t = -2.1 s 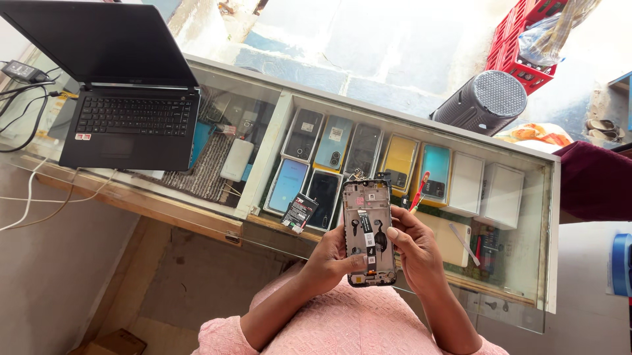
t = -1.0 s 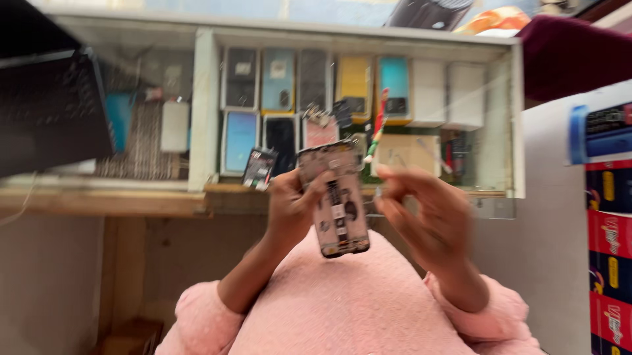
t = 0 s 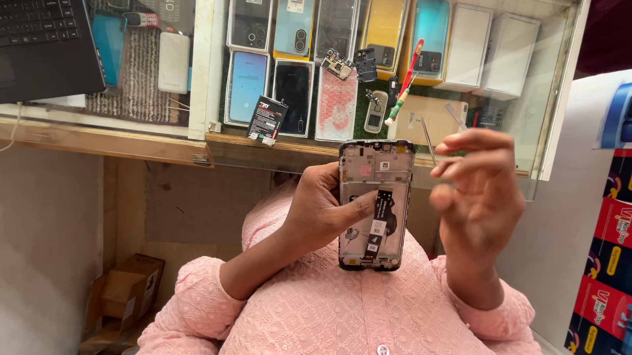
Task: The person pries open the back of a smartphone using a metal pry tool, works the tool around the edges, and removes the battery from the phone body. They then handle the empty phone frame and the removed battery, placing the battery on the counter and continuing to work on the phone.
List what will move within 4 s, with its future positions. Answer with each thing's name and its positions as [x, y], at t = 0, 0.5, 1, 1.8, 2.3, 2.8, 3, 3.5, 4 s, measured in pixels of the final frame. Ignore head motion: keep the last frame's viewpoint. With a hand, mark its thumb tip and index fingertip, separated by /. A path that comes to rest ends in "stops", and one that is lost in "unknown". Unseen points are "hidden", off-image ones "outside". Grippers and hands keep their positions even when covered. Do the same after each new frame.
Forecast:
opened smartphone frame with screen: [374, 205] [383, 206] [387, 208] [389, 206] [380, 202] [378, 204] [377, 204] [370, 203] [369, 199]
left hand: [380, 198]/[381, 185] [382, 199]/[391, 190] [384, 216]/[394, 199] [380, 208]/[391, 197] [362, 181]/[382, 188] [363, 188]/[381, 191] [359, 186]/[380, 191] [351, 183]/[371, 185] [352, 180]/[370, 186]
right hand: [431, 191]/[438, 162] [389, 211]/[403, 208] [379, 220]/[400, 221] [393, 219]/[423, 198] [420, 185]/[432, 162] [407, 187]/[419, 172] [412, 190]/[426, 180] [411, 184]/[415, 183] [446, 170]/[417, 172]

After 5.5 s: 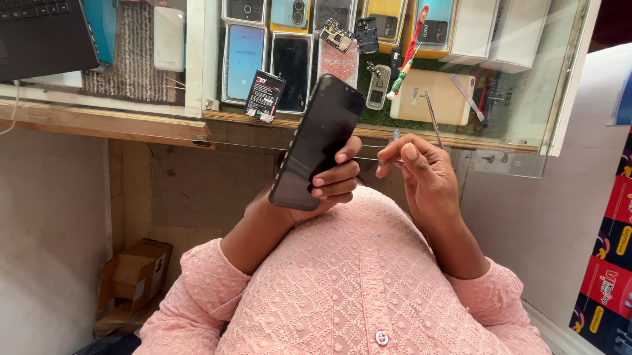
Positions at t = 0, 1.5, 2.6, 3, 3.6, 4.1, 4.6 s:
opened smartphone frame with screen: [317, 142] [290, 102] [297, 90] [301, 84] stops
black phone battery: [264, 96] [264, 96] [264, 96] [251, 84] [241, 83] [255, 76] [375, 92]
thin white antenna cable: [367, 159] [366, 144] stops
left hand: [327, 137]/[335, 158] [286, 90]/[285, 104] [292, 80]/[278, 84] [301, 78]/[280, 82] [274, 86]/[244, 71] [263, 76]/[257, 77] [325, 83]/[335, 109]
right hand: [411, 149]/[385, 155] [377, 159]/[380, 146] [388, 117]/[393, 114] [371, 97]/[379, 97] [368, 96]/[369, 93] [375, 124]/[377, 121] [355, 127]/[352, 114]

